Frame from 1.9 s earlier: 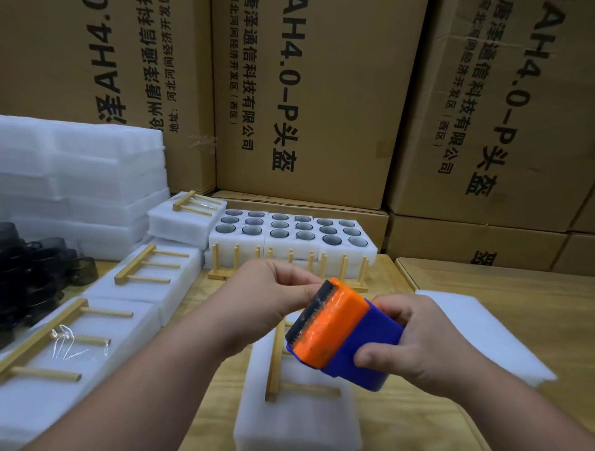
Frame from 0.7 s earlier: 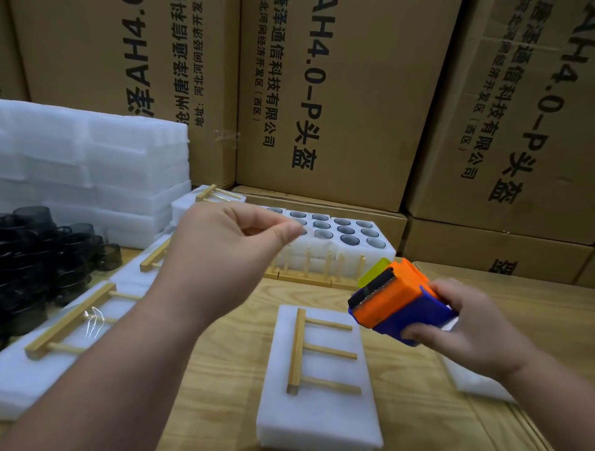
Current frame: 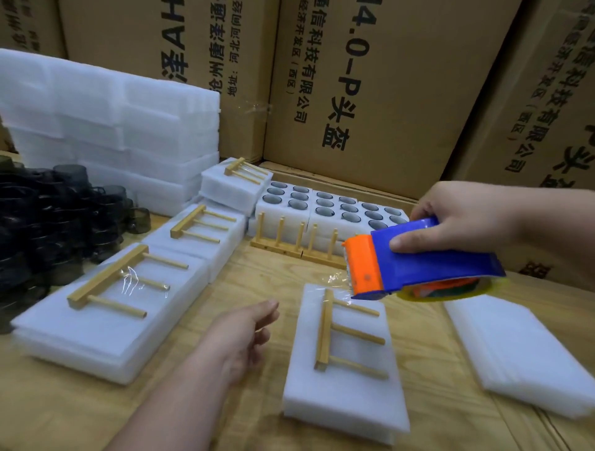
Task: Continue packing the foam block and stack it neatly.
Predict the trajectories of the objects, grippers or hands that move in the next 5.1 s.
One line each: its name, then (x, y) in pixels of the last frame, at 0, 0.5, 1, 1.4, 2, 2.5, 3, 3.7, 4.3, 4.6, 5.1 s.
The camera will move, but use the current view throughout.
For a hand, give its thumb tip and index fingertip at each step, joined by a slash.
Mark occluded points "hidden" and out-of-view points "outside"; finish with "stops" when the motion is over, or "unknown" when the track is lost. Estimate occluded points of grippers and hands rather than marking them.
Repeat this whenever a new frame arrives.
orange and blue tape dispenser: (420, 264) (376, 254) (388, 271) (405, 296) (412, 324) (411, 324) (416, 328) (498, 347) (446, 349) (435, 353) (424, 352)
left hand: (279, 304)/(278, 313) (282, 321)/(280, 338) (287, 330)/(277, 320) (353, 320)/(323, 266) (373, 337)/(344, 280) (370, 336)/(344, 281) (371, 339)/(345, 285) (365, 333)/(344, 290) (358, 326)/(346, 289) stops
right hand: (393, 237)/(418, 251) (339, 233)/(369, 235) (352, 248)/(378, 248) (364, 275)/(396, 276) (382, 292)/(402, 300) (419, 337)/(389, 298) (376, 283)/(410, 309) (464, 300)/(488, 330) (391, 328)/(420, 313) (392, 332)/(410, 315) (398, 324)/(408, 311)

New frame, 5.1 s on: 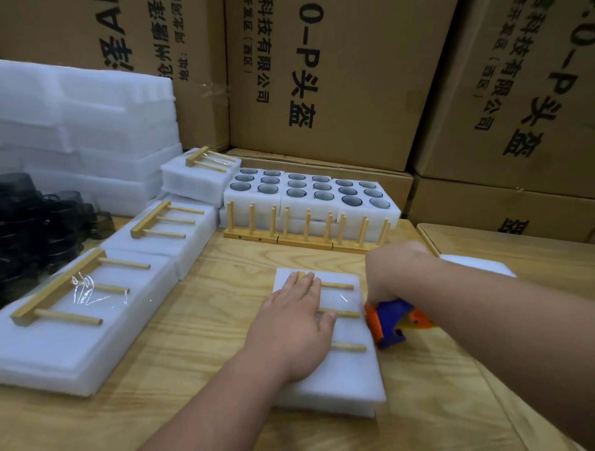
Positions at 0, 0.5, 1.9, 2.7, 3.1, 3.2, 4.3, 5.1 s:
orange and blue tape dispenser: (398, 321) (413, 301) (407, 302) stops
white foam block with wooden rack on top: (327, 338) (327, 338) (327, 338) (327, 338) (322, 337) (322, 335) (295, 297) (167, 197)
left hand: (330, 305)/(317, 269) (332, 307)/(330, 275) (338, 316)/(336, 284) (251, 304)/(265, 305) (259, 317)/(279, 319) (273, 313)/(295, 321) (276, 308)/(273, 303) (143, 186)/(142, 205)
right hand: (373, 296)/(381, 282) (393, 275)/(405, 270) (356, 296)/(356, 281) (356, 296)/(356, 285) (369, 293)/(353, 282) (364, 287)/(341, 278) (370, 306)/(358, 291) (286, 319)/(307, 284)

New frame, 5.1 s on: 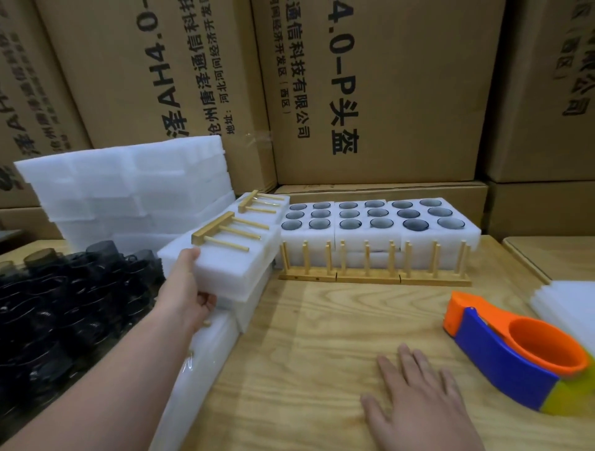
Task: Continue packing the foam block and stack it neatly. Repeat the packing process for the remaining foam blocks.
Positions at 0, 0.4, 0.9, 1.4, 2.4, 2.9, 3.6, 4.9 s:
white foam block with wooden rack on top: (223, 249) (216, 250) (215, 257) stops
foam block holding six glass cups: (432, 222) (432, 222) (432, 222) (432, 222) (432, 222) (429, 221) (439, 207) (409, 318)
left hand: (200, 244)/(201, 261) (197, 243)/(196, 259) (201, 250)/(183, 265) (359, 384)/(349, 346) (377, 382)/(368, 328) (379, 397)/(368, 383) (378, 393)/(366, 378) (322, 345)/(330, 348)
right hand: (360, 382)/(379, 333) (361, 381)/(380, 332) (362, 385)/(379, 337) (370, 386)/(379, 343) (491, 222)/(490, 235) (446, 218)/(462, 230) (474, 199)/(487, 202) (457, 314)/(434, 316)

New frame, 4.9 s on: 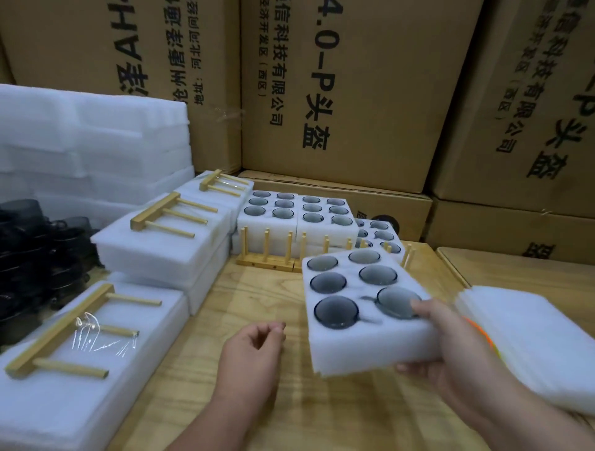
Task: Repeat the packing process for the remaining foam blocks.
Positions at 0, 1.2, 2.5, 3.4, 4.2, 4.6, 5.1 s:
foam block holding six glass cups: (366, 307) (358, 382) stops
thin white foam sheet: (539, 337) (539, 337) (544, 325) (545, 258) (385, 269) (353, 337) (344, 358)
left hand: (278, 330)/(285, 334) (271, 340)/(290, 333) (272, 349)/(289, 342) (275, 352)/(291, 342) (275, 350)/(290, 338) (272, 349)/(288, 340) (289, 331)/(295, 334)
right hand: (407, 306)/(388, 307) (454, 325)/(439, 319) (523, 311)/(576, 302) (560, 220)/(561, 201) (421, 243)/(418, 239) (389, 318)/(380, 316) (383, 347)/(385, 334)

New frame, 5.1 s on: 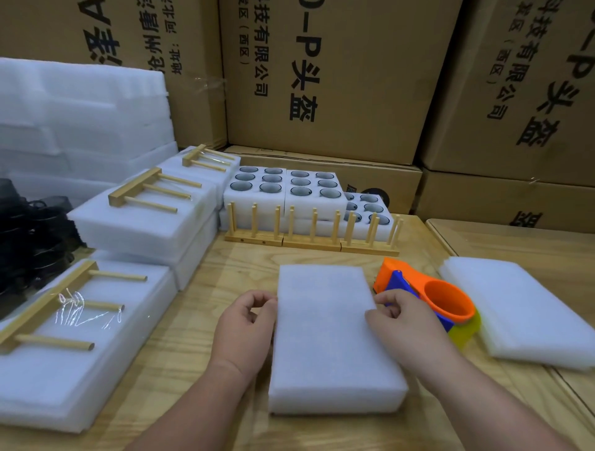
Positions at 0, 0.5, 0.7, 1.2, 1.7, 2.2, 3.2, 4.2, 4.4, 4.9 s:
wooden three-peg rack: (370, 242) (370, 242) (370, 242) (370, 242) (368, 238) (369, 241) (364, 225) (323, 311) stops
left hand: (276, 301)/(281, 303) (269, 312)/(282, 306) (268, 317)/(280, 307) (269, 319)/(280, 303) (270, 321)/(280, 303) (272, 320)/(279, 302) (276, 319)/(283, 301) (275, 318)/(281, 304) (274, 320)/(280, 303) (265, 314)/(280, 307)
right hand: (368, 313)/(370, 300) (372, 286)/(374, 279) (373, 248)/(372, 248) (380, 218)/(380, 213) (374, 221)/(371, 221) (384, 231)/(374, 231) (372, 214)/(373, 216) (332, 309)/(332, 303) (327, 301)/(322, 301) (374, 268)/(375, 267)

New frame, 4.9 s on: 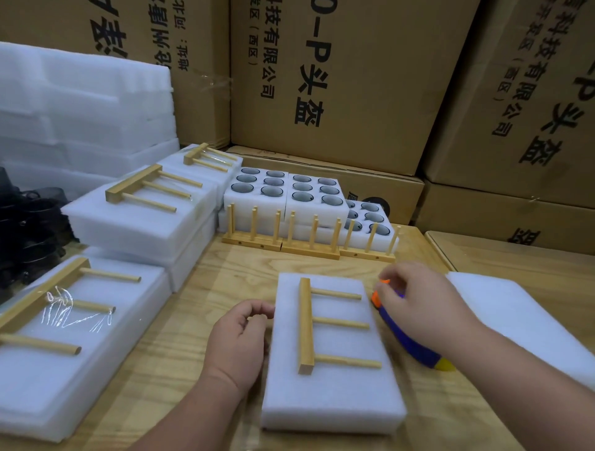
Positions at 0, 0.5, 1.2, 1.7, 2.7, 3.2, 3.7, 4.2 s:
orange and blue tape dispenser: (413, 330) (414, 317) (390, 235) (394, 213) (355, 228) (346, 244) (349, 243) (344, 252)
left hand: (261, 322)/(277, 316) (266, 324)/(278, 319) (254, 290)/(268, 297) (245, 237)/(265, 238) (324, 234)/(333, 215) (315, 232)/(324, 215) (329, 242)/(329, 235) (323, 247)/(327, 238)
right hand: (375, 281)/(377, 280) (397, 325)/(422, 327) (415, 229)/(391, 220) (380, 244)/(386, 226) (355, 277)/(358, 239) (349, 281)/(351, 253) (350, 282)/(354, 251) (354, 288)/(348, 262)

